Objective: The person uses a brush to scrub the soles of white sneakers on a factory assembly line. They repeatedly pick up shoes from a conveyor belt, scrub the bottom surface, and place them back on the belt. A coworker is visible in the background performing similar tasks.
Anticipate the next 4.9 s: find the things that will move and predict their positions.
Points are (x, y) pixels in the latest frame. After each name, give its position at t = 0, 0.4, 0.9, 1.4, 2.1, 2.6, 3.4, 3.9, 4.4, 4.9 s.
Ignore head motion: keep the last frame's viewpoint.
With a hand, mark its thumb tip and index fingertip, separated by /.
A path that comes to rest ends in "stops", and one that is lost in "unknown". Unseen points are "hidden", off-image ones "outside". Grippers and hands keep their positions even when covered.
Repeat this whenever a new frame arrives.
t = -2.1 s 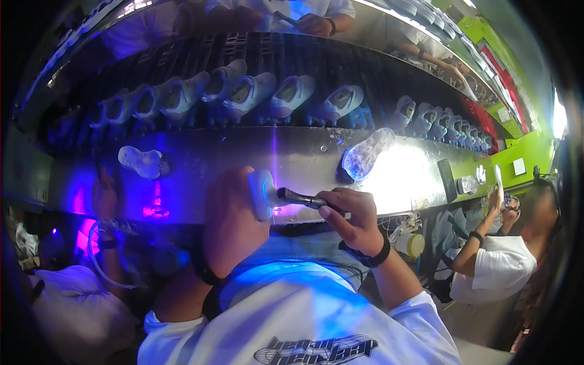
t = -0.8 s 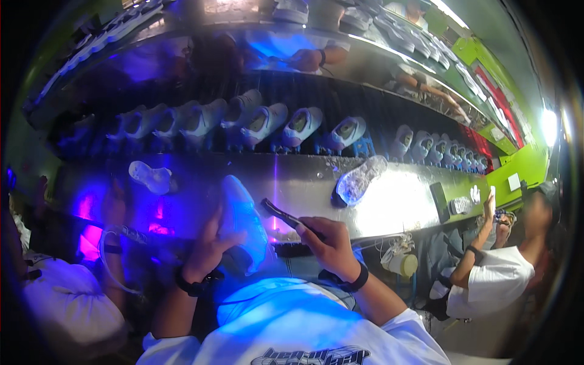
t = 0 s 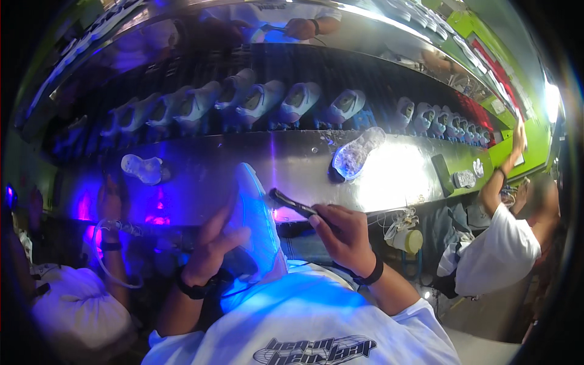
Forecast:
black-handled brush: (297, 206) (301, 220) (314, 229) (324, 194) (325, 185) (340, 193) (419, 197) (411, 198) (413, 206) (319, 203)
white sneaker: (255, 224) (256, 216) (249, 205) (259, 197) (270, 199) (281, 200) (394, 116) stops
white sneaker: (297, 101) (297, 101) (297, 101) (297, 101) (297, 101) (297, 101) hidden hidden (331, 98) (207, 176)
left hand: (243, 233)/(236, 186) (238, 221)/(236, 188) (233, 206)/(231, 175) (228, 186)/(248, 184) (260, 210)/(277, 207) (273, 207)/(292, 211) (399, 120)/(395, 100) (361, 97)/(359, 86) (316, 92)/(316, 88) (219, 193)/(205, 166)
right hand: (313, 219)/(312, 212) (321, 231)/(318, 220) (338, 237)/(335, 227) (353, 206)/(351, 192) (345, 192)/(341, 181) (354, 199)/(351, 191) (423, 208)/(416, 205) (415, 209)/(408, 207) (417, 220)/(410, 217) (334, 219)/(333, 225)

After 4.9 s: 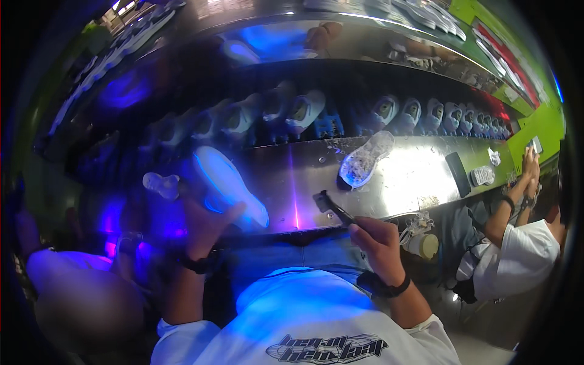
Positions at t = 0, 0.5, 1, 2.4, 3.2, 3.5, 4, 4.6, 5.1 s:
black-handled brush: (338, 211) (291, 214) (288, 241) (309, 235) (284, 216) (290, 218) (282, 209) (293, 225) (302, 237)
white sneaker: (226, 187) (253, 244) (254, 252) (274, 228) (247, 196) (243, 192) (251, 221) (256, 229) (248, 217)
left hand: (238, 203)/(226, 177) (265, 249)/(248, 222) (265, 257)/(247, 236) (269, 233)/(263, 205) (258, 218)/(248, 188) (247, 215)/(234, 176) (248, 233)/(235, 191) (248, 236)/(245, 203) (230, 208)/(236, 197)
right hand: (352, 226)/(352, 232) (304, 222)/(308, 232) (299, 246)/(299, 245) (328, 247)/(327, 235) (294, 223)/(291, 215) (298, 227)/(299, 221) (298, 220)/(298, 213) (310, 235)/(311, 225) (326, 245)/(326, 234)

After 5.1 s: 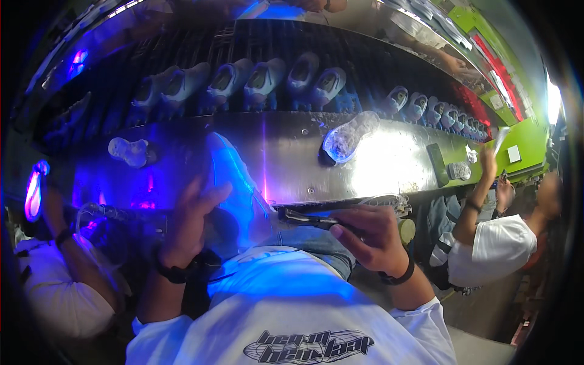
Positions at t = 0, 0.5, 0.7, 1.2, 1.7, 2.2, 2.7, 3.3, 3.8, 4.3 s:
black-handled brush: (308, 219) (316, 191) (317, 182) (318, 187) (335, 181) (402, 187) (395, 189) (383, 196) (299, 203) (245, 199)
white sneaker: (239, 193) (249, 192) (250, 190) (250, 194) (269, 202) (375, 94) (380, 96) stops
white sneaker: (302, 73) (302, 73) (302, 73) (302, 73) (302, 73) hidden hidden (312, 71) (177, 176) (184, 235)
left hand: (224, 184)/(228, 170) (222, 181)/(238, 181) (226, 187)/(248, 194) (241, 208)/(261, 219) (237, 182)/(265, 189) (379, 97)/(369, 71) (365, 80)/(362, 68) (286, 66)/(291, 69) (224, 194)/(190, 151) (215, 240)/(194, 216)
right hand: (335, 230)/(333, 217) (350, 203)/(349, 187) (351, 193)/(350, 175) (344, 194)/(340, 178) (349, 197)/(348, 190) (407, 200)/(397, 200) (400, 200)/(392, 199) (387, 210)/(380, 207) (313, 220)/(308, 223) (258, 212)/(263, 217)

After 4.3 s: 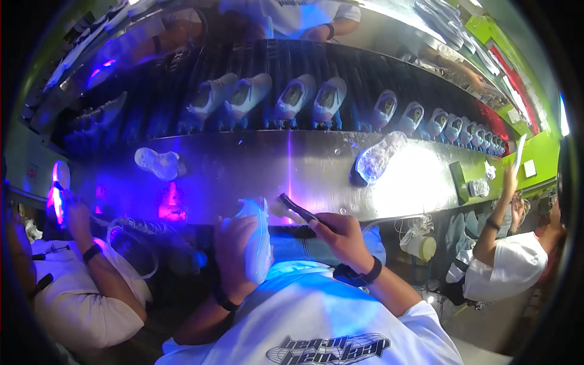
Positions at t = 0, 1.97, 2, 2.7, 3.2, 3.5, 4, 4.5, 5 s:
black-handled brush: (299, 210) (319, 222) (319, 218) (292, 208) (305, 212) (308, 208) (318, 219) (330, 246) (346, 226)
white sneaker: (255, 239) (277, 209) (276, 208) (248, 180) (239, 183) (265, 217) (275, 228) (265, 216) (276, 213)
left hand: (268, 248)/(253, 223) (270, 227)/(269, 187) (268, 225)/(267, 186) (260, 207)/(251, 174) (251, 209)/(220, 156) (268, 236)/(241, 183) (274, 248)/(252, 192) (258, 225)/(248, 185) (260, 198)/(260, 180)
right hand: (313, 222)/(315, 228) (342, 232)/(341, 217) (340, 228)/(339, 214) (300, 216)/(296, 206) (317, 222)/(314, 216) (324, 220)/(322, 212) (336, 231)/(335, 221) (351, 255)/(348, 242) (372, 238)/(371, 224)

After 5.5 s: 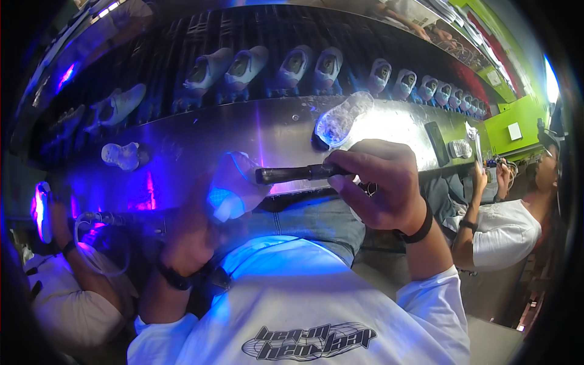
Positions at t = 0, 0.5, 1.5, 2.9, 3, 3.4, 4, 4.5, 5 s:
black-handled brush: (297, 173) (299, 167) (330, 150) (393, 172) (392, 172) (399, 186) (305, 188) (255, 194) (245, 209)
white sneaker: (237, 186) (234, 187) (264, 194) (376, 68) stops
white sneaker: (294, 67) (294, 67) (294, 67) (297, 77) (297, 78) (302, 70) (183, 169) (216, 228) (219, 233)
left hand: (216, 195)/(227, 182) (224, 203)/(234, 213) (228, 176)/(265, 184) (350, 56)/(348, 48) (331, 62)/(328, 51) (303, 54)/(299, 54) (200, 185)/(174, 154) (225, 237)/(204, 211) (227, 242)/(205, 223)
right hand: (337, 182)/(334, 163) (333, 174)/(329, 154) (341, 171)/(340, 165) (395, 187)/(388, 181) (394, 189)/(388, 182) (399, 204)/(393, 197) (319, 209)/(319, 196) (269, 204)/(272, 205) (258, 218)/(261, 214)

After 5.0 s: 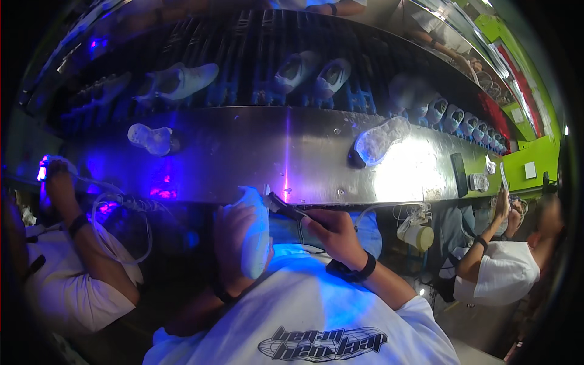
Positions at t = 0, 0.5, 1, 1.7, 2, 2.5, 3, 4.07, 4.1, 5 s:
black-handled brush: (290, 210) (291, 215) (312, 238) (330, 200) (310, 184) (299, 191) (307, 182) (318, 217) (320, 218) (332, 169)
white sneaker: (253, 231) (254, 231) (267, 220) (287, 190) (267, 170) (255, 156) (256, 186) (260, 187) (259, 188) (268, 181)
left hand: (267, 240)/(254, 215) (267, 240)/(256, 215) (279, 231)/(273, 198) (279, 202)/(282, 167) (276, 194)/(269, 158) (262, 184)/(256, 150) (260, 196)/(240, 152) (251, 191)/(249, 167) (250, 189)/(249, 166) (244, 167)/(264, 180)
right hand: (304, 220)/(304, 218) (306, 225)/(304, 226) (327, 248)/(323, 243) (350, 213)/(348, 198) (323, 197)/(319, 183) (308, 202)/(308, 192) (321, 197)/(319, 190) (341, 228)/(338, 214) (342, 228)/(339, 214) (367, 182)/(368, 166)

